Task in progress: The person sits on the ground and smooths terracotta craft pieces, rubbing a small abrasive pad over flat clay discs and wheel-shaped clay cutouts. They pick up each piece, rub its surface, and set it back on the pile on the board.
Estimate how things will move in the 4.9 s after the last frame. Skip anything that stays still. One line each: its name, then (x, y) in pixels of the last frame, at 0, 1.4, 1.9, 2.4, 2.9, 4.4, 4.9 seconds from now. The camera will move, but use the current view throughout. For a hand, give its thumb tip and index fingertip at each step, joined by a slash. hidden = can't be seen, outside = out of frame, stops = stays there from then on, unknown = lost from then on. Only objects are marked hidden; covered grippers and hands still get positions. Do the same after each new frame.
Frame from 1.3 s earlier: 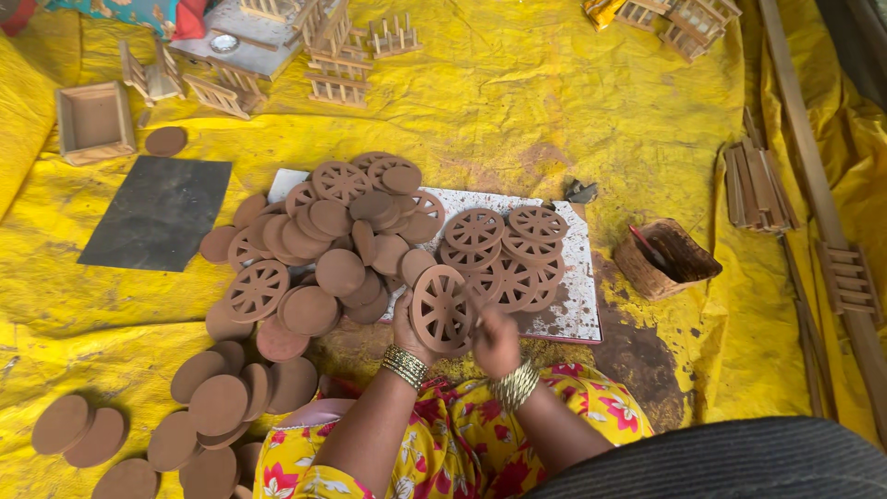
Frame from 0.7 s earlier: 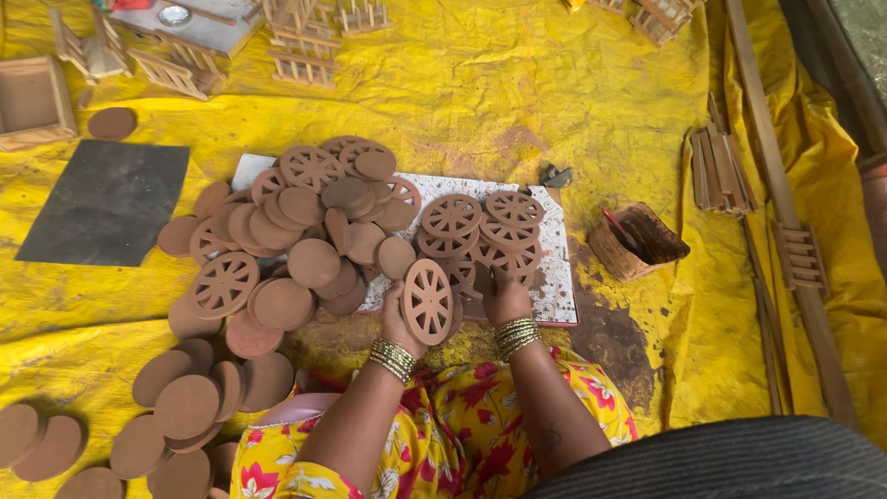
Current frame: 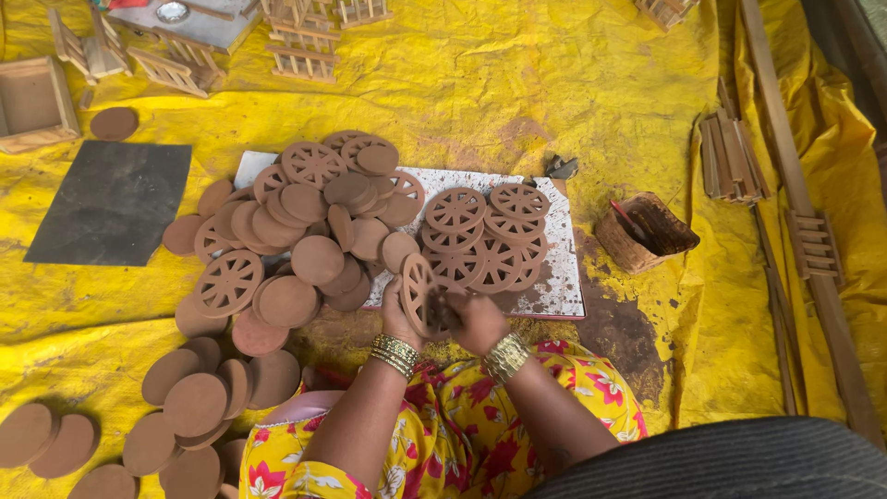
spoked terracotta wheel: (417, 294) (431, 303) (433, 305) (432, 301) (423, 297) (421, 274) (428, 290)
small dark sandpaper piece: (439, 309) (449, 293) (455, 297) (469, 287) (461, 293) (453, 283) (455, 286)
left hand: (393, 275)/(415, 267) (409, 282)/(433, 278) (415, 282)/(435, 274) (412, 281)/(434, 277) (400, 278)/(419, 271) (392, 269)/(390, 267) (393, 274)/(436, 265)
right hand: (447, 309)/(441, 297) (460, 296)/(456, 291) (457, 295)/(452, 278) (466, 291)/(465, 279) (456, 289)/(457, 286) stops

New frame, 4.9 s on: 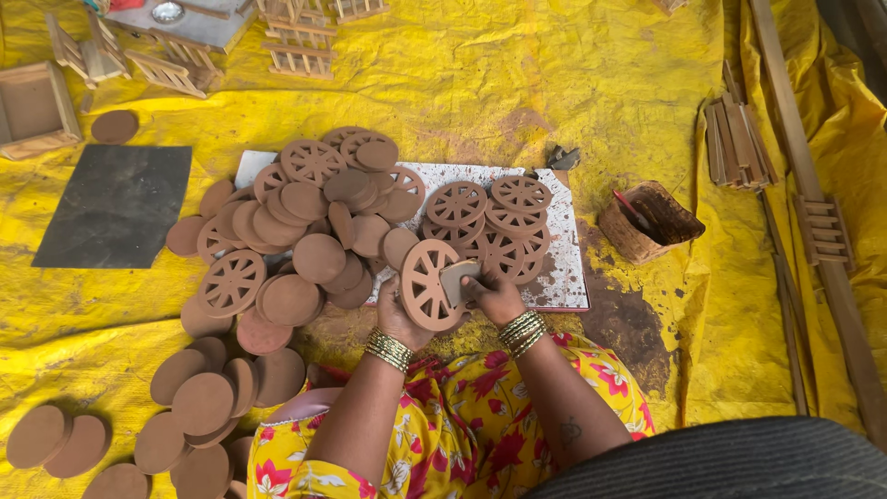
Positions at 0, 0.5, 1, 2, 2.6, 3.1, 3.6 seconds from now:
small dark sandpaper piece: (459, 280) (443, 296) (465, 284) (461, 283) (454, 291) (461, 281) (475, 272)
left hand: (396, 269)/(438, 259) (405, 272)/(423, 267) (412, 279)/(435, 271) stops
right hand: (465, 281)/(462, 277) (451, 308)/(446, 301) (472, 290)/(470, 280) (469, 280)/(465, 274) (462, 290)/(461, 287) (472, 279)/(468, 273) (487, 270)/(489, 262)

